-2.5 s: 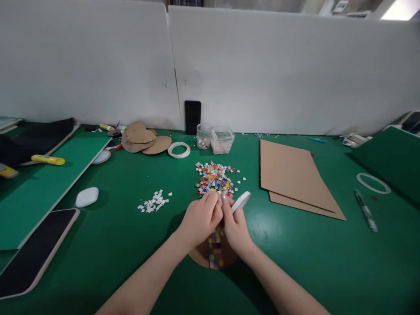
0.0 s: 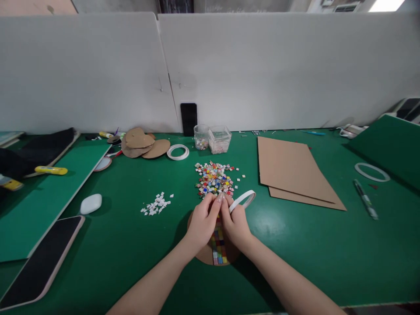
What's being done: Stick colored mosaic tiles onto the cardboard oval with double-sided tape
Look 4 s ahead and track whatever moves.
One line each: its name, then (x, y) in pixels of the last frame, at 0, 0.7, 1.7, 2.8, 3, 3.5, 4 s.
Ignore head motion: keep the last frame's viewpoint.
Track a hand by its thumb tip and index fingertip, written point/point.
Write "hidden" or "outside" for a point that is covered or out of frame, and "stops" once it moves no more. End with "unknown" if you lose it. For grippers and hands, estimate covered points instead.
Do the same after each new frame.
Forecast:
left hand: (220, 198)/(218, 210) (216, 199)/(217, 209) (159, 180)/(150, 196) (162, 195)/(155, 198) (159, 190)/(158, 193) (161, 189)/(159, 183) (162, 191)/(161, 187)
right hand: (220, 199)/(215, 207) (225, 195)/(222, 204) (227, 193)/(225, 205) (225, 195)/(225, 206) (224, 196)/(225, 207) (224, 196)/(227, 208) (225, 197)/(228, 210)

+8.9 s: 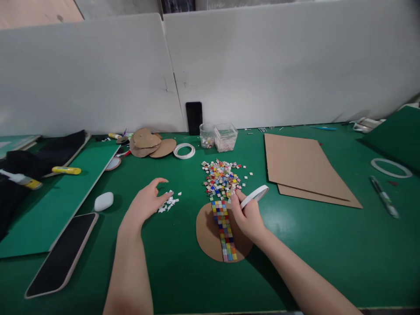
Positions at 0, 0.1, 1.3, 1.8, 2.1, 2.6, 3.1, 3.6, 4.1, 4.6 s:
white double-sided tape roll: (255, 196) (255, 196) (250, 195) (250, 196) (251, 195) (250, 195) (243, 200) stops
left hand: (171, 190)/(168, 186) (169, 187)/(168, 186) (167, 192)/(166, 200) (168, 191)/(166, 200) (169, 189)/(166, 200) (180, 184)/(179, 186) (205, 195)/(207, 190) (204, 195)/(207, 193) (207, 196)/(205, 196) (206, 196)/(206, 198)
right hand: (232, 195)/(235, 207) (231, 195)/(234, 207) (228, 196)/(233, 207) (228, 197)/(233, 207) (228, 197)/(233, 207) (228, 196)/(233, 207) (233, 185)/(233, 202) (230, 190)/(234, 206) stops

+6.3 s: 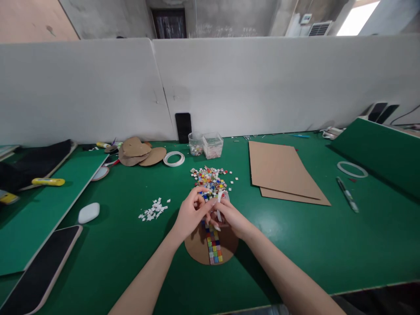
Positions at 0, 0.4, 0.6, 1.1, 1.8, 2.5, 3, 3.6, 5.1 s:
white double-sided tape roll: (222, 205) (221, 207) (221, 207) (223, 205) (227, 204) (227, 205) (229, 206) (230, 206) (257, 189)
left hand: (213, 201)/(209, 192) (213, 202)/(211, 194) (213, 202)/(211, 194) (209, 199)/(209, 194) (209, 204)/(212, 192) (210, 203)/(213, 194) (207, 203)/(211, 192) (205, 202)/(210, 192) (214, 201)/(212, 183)
right hand: (209, 202)/(210, 214) (208, 201)/(212, 219) (207, 201)/(213, 218) (211, 198)/(214, 211) (211, 199)/(211, 204) (212, 200)/(209, 207) (210, 200)/(201, 206) (209, 204)/(202, 214) (240, 180)/(237, 191)

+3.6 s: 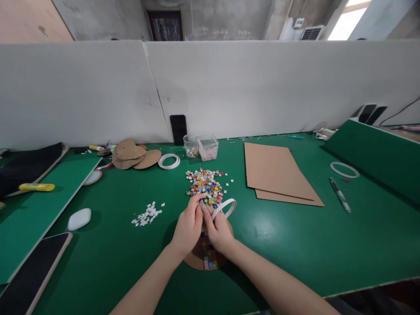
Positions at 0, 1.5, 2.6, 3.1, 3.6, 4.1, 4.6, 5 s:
white double-sided tape roll: (224, 210) (251, 192) (249, 195) (248, 197) (243, 198) (236, 196) (243, 199) (243, 202)
left hand: (200, 206)/(204, 196) (209, 204)/(208, 186) (189, 189)/(200, 188) (191, 190)/(198, 185) (183, 193)/(190, 197) (185, 194)/(185, 190) (185, 195)/(187, 192) (188, 205)/(190, 203)
right hand: (203, 208)/(196, 218) (234, 183)/(232, 193) (233, 184)/(229, 193) (232, 185)/(230, 197) (225, 190)/(226, 202) (218, 192)/(221, 204) (228, 190)/(228, 203) (225, 194)/(226, 206)

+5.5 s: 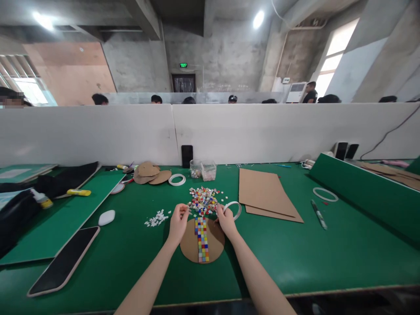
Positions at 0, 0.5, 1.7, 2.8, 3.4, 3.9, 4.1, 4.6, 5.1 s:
white double-sided tape roll: (232, 211) (234, 214) (235, 209) (235, 210) (235, 207) (235, 206) (234, 206) (237, 213) (225, 235)
left hand: (189, 210)/(190, 209) (186, 226)/(192, 216) (189, 217)/(193, 206) (189, 217)/(193, 204) (189, 218)/(193, 203) (187, 219)/(193, 204) (188, 219)/(194, 204) (186, 221)/(190, 207) (206, 236)/(205, 242)
right hand: (218, 205)/(217, 214) (218, 206)/(216, 214) (220, 200)/(220, 209) (220, 199)/(220, 210) (221, 195)/(221, 207) (221, 195)/(221, 207) (220, 195)/(221, 207) (220, 201)/(221, 212) (205, 230)/(200, 235)

